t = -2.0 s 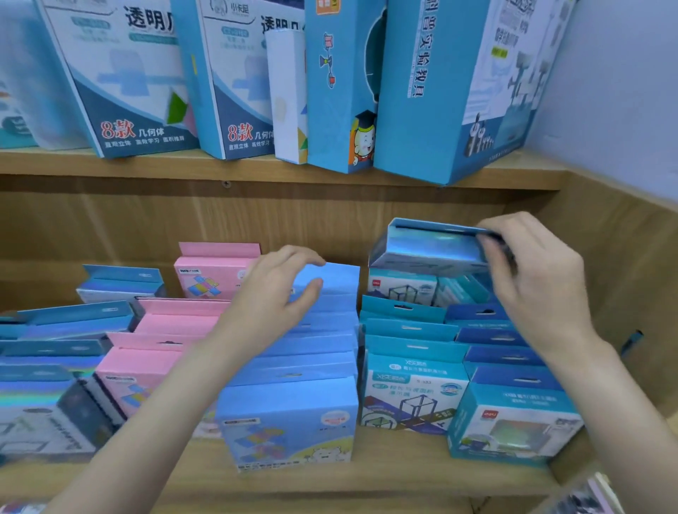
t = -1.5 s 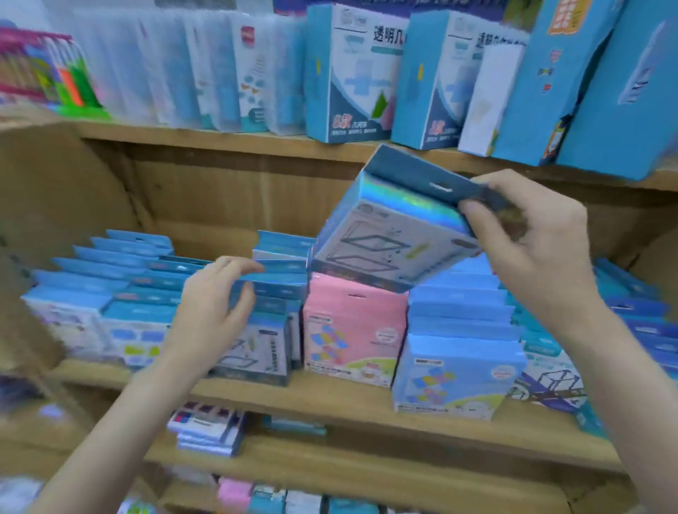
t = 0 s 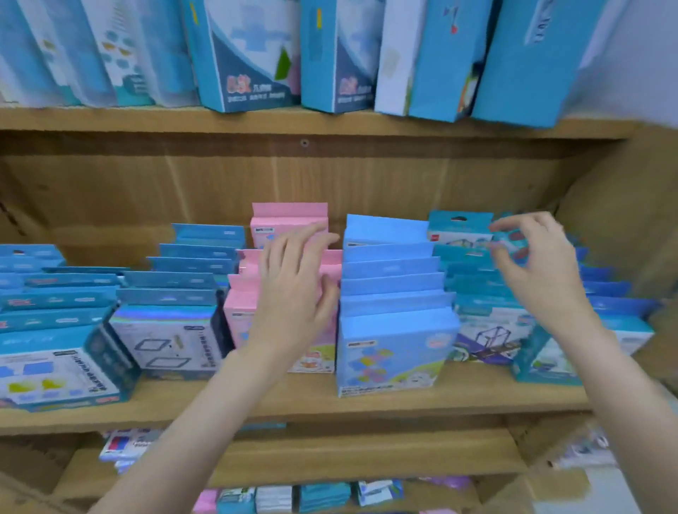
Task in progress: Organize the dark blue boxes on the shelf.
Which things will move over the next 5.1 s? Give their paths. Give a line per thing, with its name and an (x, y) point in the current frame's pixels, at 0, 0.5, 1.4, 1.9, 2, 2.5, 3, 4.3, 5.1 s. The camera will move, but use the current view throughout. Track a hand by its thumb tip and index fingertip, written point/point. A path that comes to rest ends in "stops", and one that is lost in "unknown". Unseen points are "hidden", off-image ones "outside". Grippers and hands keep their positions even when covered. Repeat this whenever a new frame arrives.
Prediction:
teal box with cube frame picture: (461, 233) (465, 233) (600, 312) (495, 335) stops
teal box with cube frame picture: hidden hidden (544, 230) (544, 230) (544, 230) (511, 216) (476, 233) (461, 242) (461, 242)
dark blue holographic box: hidden hidden (598, 221) (598, 221) hidden hidden hidden (549, 187) (126, 205)
left hand: (322, 275)/(331, 238) (459, 254)/(439, 228) (440, 244)/(424, 238) (436, 248)/(423, 241) (442, 241)/(426, 235) (431, 246)/(429, 231) (434, 251)/(431, 235) (427, 222)/(425, 219) (4, 318)/(41, 288)
right hand: (490, 243)/(490, 230) (479, 233)/(475, 209) (622, 320)/(596, 287) (533, 323)/(512, 283) (535, 238)/(537, 223) (549, 198)/(540, 194) (495, 215)/(486, 213) (631, 150)/(617, 143) (172, 179)/(169, 172)

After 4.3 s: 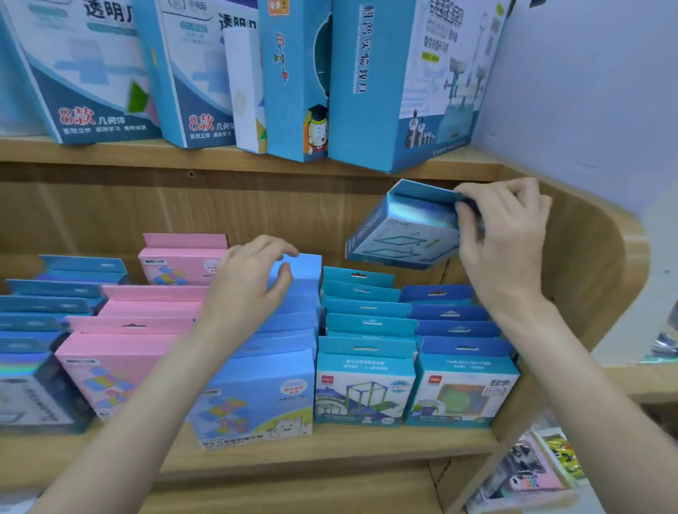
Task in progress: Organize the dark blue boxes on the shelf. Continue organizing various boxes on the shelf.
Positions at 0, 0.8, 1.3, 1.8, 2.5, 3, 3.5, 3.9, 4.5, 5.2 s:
dark blue holographic box: (408, 228) outside outside outside outside stops
pink box: (182, 261) (182, 261) (182, 261) (182, 261) (178, 260) (180, 262) (163, 278) (186, 263) (131, 263) (26, 278)
left hand: (286, 261)/(296, 257) outside outside outside (23, 316)/(70, 277) (72, 322)/(113, 292) (90, 321)/(125, 278) (112, 315)/(122, 269) outside outside
right hand: (466, 197)/(459, 188) outside outside outside/(14, 338) (197, 250)/(202, 225) (199, 244)/(199, 251) (182, 287)/(186, 288) (214, 243)/(216, 250) (146, 252)/(147, 250) outside

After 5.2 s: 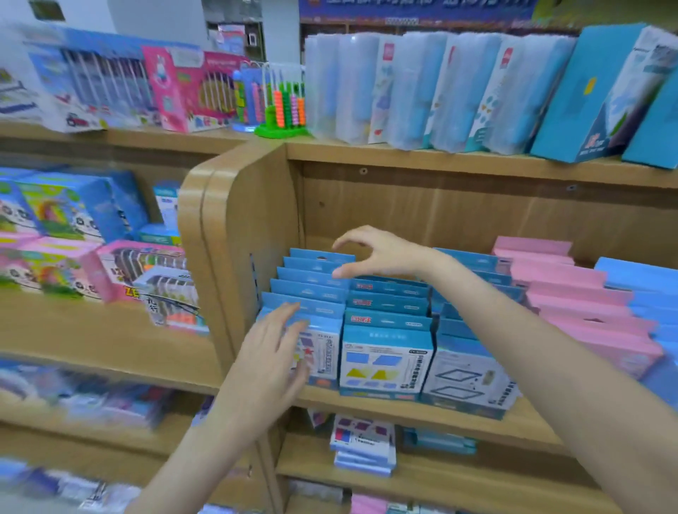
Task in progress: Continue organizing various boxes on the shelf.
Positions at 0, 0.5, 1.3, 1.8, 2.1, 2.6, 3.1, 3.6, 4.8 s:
left hand: (303, 356)/(303, 325) (311, 361)/(315, 320) (308, 367)/(309, 323) (302, 371)/(306, 322) (306, 371)/(308, 321) (314, 389)/(328, 306) (315, 387)/(327, 306) (363, 388)/(350, 309) (381, 287)/(373, 283)
right hand: (331, 276)/(329, 255) (319, 274)/(313, 255) (318, 283)/(306, 265) (314, 281)/(304, 260) (346, 270)/(338, 244) (382, 362)/(356, 270) (377, 373)/(352, 277) (386, 313)/(373, 270) (382, 310)/(380, 282)

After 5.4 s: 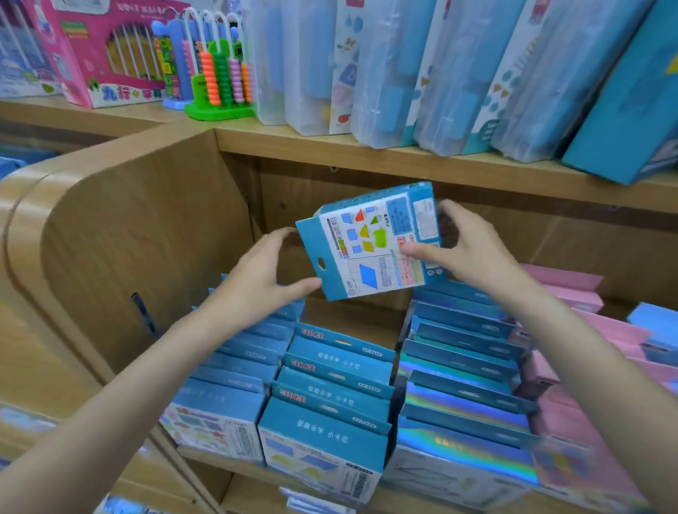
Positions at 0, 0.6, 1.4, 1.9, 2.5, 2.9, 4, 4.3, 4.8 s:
dark blue holographic box: (461, 461) (461, 461) (461, 461) (461, 461) (461, 461) (461, 461) (461, 461) (461, 461) (443, 465)
teal geometric shapes box: (373, 242) (332, 251) (354, 313) (348, 324) (332, 330) (333, 328) (348, 327) stops
left hand: (322, 280)/(302, 227) (323, 230)/(306, 227) (298, 465)/(296, 389) (303, 461)/(282, 387) (301, 465)/(286, 371) (289, 446)/(283, 378) (380, 478)/(369, 381) (444, 512)/(465, 404) (424, 507)/(444, 413)
right hand: (398, 246)/(414, 222) (323, 281)/(335, 248) (362, 317)/(349, 303) (314, 320)/(320, 319) (316, 368)/(312, 344) (312, 360)/(310, 337) (442, 350)/(435, 291) (465, 338)/(447, 297) (455, 365)/(415, 323)

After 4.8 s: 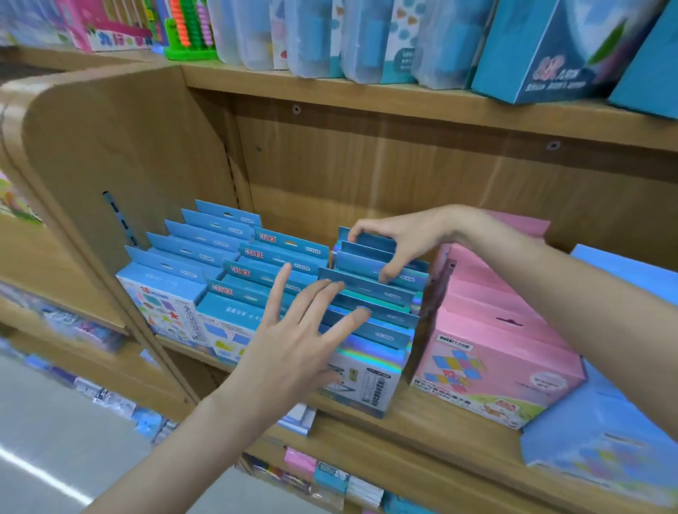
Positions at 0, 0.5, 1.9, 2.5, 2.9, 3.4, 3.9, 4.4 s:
dark blue holographic box: (360, 366) (353, 373) (337, 365) (336, 367) (334, 365) (329, 366) (327, 366) (330, 379)
left hand: (329, 386)/(351, 312) (346, 385)/(351, 301) (357, 265)/(372, 232) (268, 372)/(314, 280) (281, 357)/(308, 278) (272, 367)/(304, 277) (269, 370)/(297, 277) (327, 393)/(345, 275)
right hand: (377, 282)/(352, 247) (387, 215)/(390, 194) (333, 372)/(380, 265) (339, 384)/(374, 267) (339, 377)/(374, 266) (335, 384)/(361, 266) (335, 381)/(362, 268) (431, 386)/(466, 258)

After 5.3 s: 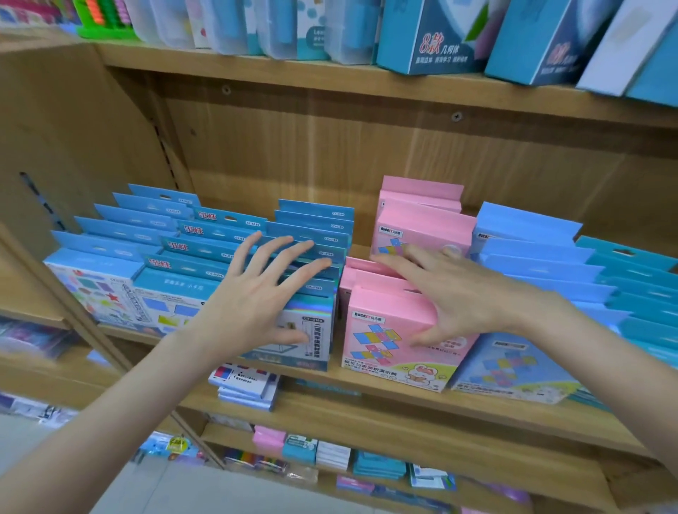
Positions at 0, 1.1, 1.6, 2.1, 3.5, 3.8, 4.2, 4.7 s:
dark blue holographic box: (291, 329) (286, 329) (271, 318) stops
pink box: (422, 233) (422, 233) (422, 233) (422, 233) (417, 238) (412, 240) (412, 239) (403, 239)
pink box: (421, 193) (421, 193) (421, 193) (421, 193) (421, 193) (406, 190) (403, 191) hidden
pink box: (403, 337) (379, 344) (384, 344) (391, 338) stops
left hand: (307, 340)/(318, 257) (301, 342)/(314, 265) (351, 346)/(347, 248) (341, 347)/(348, 263) (366, 344)/(365, 260) stops
right hand: (402, 343)/(370, 250) (399, 355)/(365, 248) (401, 355)/(382, 260) (392, 328)/(388, 292) (421, 258)/(427, 210) (411, 251)/(419, 200) (404, 249)/(416, 186) (398, 259)/(395, 215)

